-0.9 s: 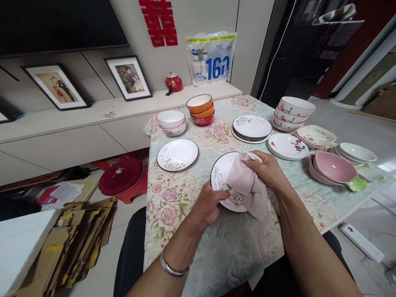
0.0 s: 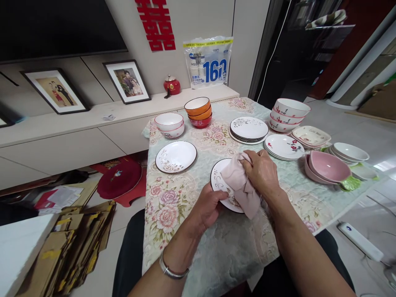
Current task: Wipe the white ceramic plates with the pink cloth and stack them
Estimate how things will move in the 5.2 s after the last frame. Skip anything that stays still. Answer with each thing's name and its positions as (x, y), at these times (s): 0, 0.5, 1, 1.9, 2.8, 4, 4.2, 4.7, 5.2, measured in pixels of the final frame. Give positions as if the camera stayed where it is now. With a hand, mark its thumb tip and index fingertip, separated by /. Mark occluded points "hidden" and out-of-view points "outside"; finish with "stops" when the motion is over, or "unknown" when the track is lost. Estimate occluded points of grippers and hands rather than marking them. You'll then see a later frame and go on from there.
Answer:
white floral plate with dark rim: (233, 186) (228, 180) (234, 185) (231, 182) (231, 182) (231, 183) stops
pink cloth: (244, 184) (239, 196) (233, 192) (241, 198) (244, 201) (240, 201) (239, 193) (238, 188) (241, 198)
left hand: (232, 198)/(233, 180) (225, 179)/(229, 180) (223, 176)/(229, 175) (229, 182)/(230, 176) (228, 183)/(230, 176) (232, 191)/(231, 178) (230, 189)/(230, 175) (234, 192)/(232, 177) (237, 196)/(234, 180)
right hand: (244, 159)/(244, 155) (223, 178)/(217, 182) (225, 178)/(216, 178) (232, 179)/(224, 178) (234, 183)/(227, 183) (229, 182)/(222, 181) (234, 175)/(228, 173) (235, 171)/(232, 169) (228, 184)/(220, 187)

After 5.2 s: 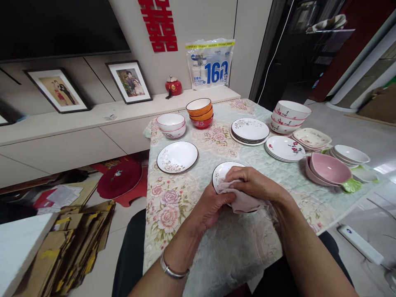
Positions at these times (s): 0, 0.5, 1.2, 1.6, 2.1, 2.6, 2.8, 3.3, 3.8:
pink cloth: (243, 199) (243, 198) (236, 191) (241, 199) (236, 193) (238, 187) stops
left hand: (239, 196)/(236, 181) (240, 197)/(236, 182) (227, 178)/(234, 177) (223, 176)/(233, 181) (224, 178)/(232, 179) (233, 187)/(234, 179) (233, 191)/(232, 178) stops
right hand: (230, 185)/(222, 188) (227, 182)/(219, 182) (234, 173)/(232, 175) (234, 185)/(225, 185) (225, 178)/(222, 179) (238, 174)/(231, 172) (231, 177)/(225, 177) (235, 173)/(230, 170) (234, 172)/(228, 169)

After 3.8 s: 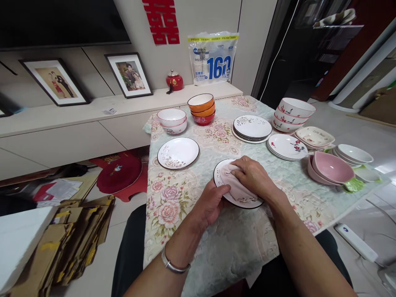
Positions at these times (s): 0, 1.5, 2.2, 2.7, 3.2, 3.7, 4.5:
white floral plate with dark rim: (239, 183) (240, 184) (240, 183) (240, 183) (241, 183) (240, 183) (231, 174)
pink cloth: (239, 184) (242, 182) (241, 183) (239, 191) (245, 186) (241, 186) (248, 172)
left hand: (236, 188)/(234, 175) (240, 193)/(234, 171) (243, 195)/(237, 171) (236, 180)/(241, 176) (241, 189)/(236, 173) (237, 194)/(235, 174) (229, 188)/(220, 166)
right hand: (235, 170)/(230, 166) (245, 168)/(243, 168) (240, 167)/(236, 165) (231, 181)/(224, 182) (244, 169)/(238, 167) (238, 170)/(230, 168) (260, 160)/(256, 160)

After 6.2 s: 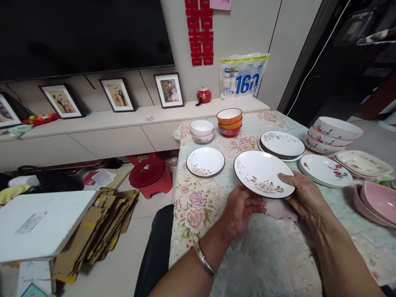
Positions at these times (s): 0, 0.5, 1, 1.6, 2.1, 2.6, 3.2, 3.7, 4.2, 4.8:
white floral plate with dark rim: (264, 174) (236, 168) (261, 151) (290, 148) (286, 146) (283, 143) stops
white floral plate with dark rim: (205, 161) (205, 161) (205, 161) (205, 161) (205, 161) (205, 161) (205, 161) (205, 161) (207, 163) (228, 164)
left hand: (257, 190)/(260, 188) (265, 205)/(262, 194) (264, 202)/(261, 194) (265, 203)/(262, 194) (265, 204)/(263, 195) (264, 205)/(263, 195) (264, 205)/(263, 195) (265, 207)/(265, 198) (265, 206)/(264, 198) (267, 202)/(261, 191)
right hand: (275, 176)/(272, 169) (246, 166)/(247, 165) (271, 154)/(277, 152) (297, 153)/(303, 150) (293, 149)/(295, 149) (287, 153)/(293, 150) (276, 153)/(282, 147) (219, 160)/(227, 166) (220, 164)/(224, 167) (242, 166)/(246, 167)

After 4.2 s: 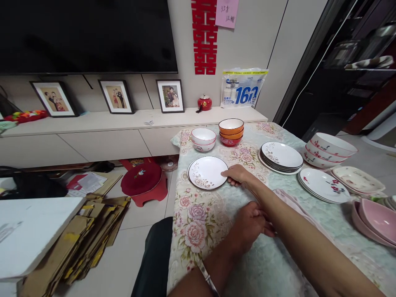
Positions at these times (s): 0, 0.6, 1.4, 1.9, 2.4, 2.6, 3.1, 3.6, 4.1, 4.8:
white floral plate with dark rim: (209, 172) (232, 175) (256, 193) (264, 199) (265, 202) (266, 204) (269, 209) (273, 214) (276, 213) (276, 216)
pink cloth: (291, 204) (291, 204) (291, 221) (294, 205) (271, 209) (272, 213) (265, 200) (272, 206) (261, 213) (262, 215)
left hand: (270, 223)/(269, 214) (273, 218)/(265, 205) (256, 208)/(250, 187) (261, 213)/(258, 193) (264, 217)/(252, 189) (262, 220)/(254, 190) (262, 223)/(257, 193) (262, 224)/(256, 197) (264, 225)/(258, 196) (264, 227)/(258, 196)
right hand: (222, 175)/(227, 178) (246, 178)/(250, 179) (281, 214)/(279, 202) (292, 191)/(291, 190) (269, 196)/(264, 190) (264, 204)/(255, 200) (268, 196)/(259, 191) (273, 195)/(270, 193) (255, 204)/(245, 198) (258, 204)/(247, 198)

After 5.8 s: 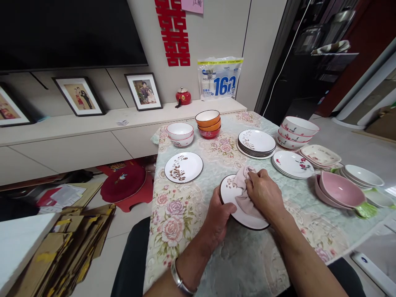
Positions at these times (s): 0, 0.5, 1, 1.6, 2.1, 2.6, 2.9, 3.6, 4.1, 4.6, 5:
pink cloth: (246, 192) (231, 201) (245, 193) (245, 192) (243, 193) (245, 193) (244, 192) (241, 198) (239, 199) (239, 198) (244, 194)
right hand: (249, 179)/(249, 177) (231, 189)/(222, 184) (248, 179)/(247, 178) (245, 180)/(242, 176) (241, 180)/(237, 175) (243, 180)/(240, 175) (246, 180)/(245, 175) (241, 182)/(239, 179) (237, 184)/(234, 179) (238, 181)/(234, 174) (244, 179)/(243, 173)

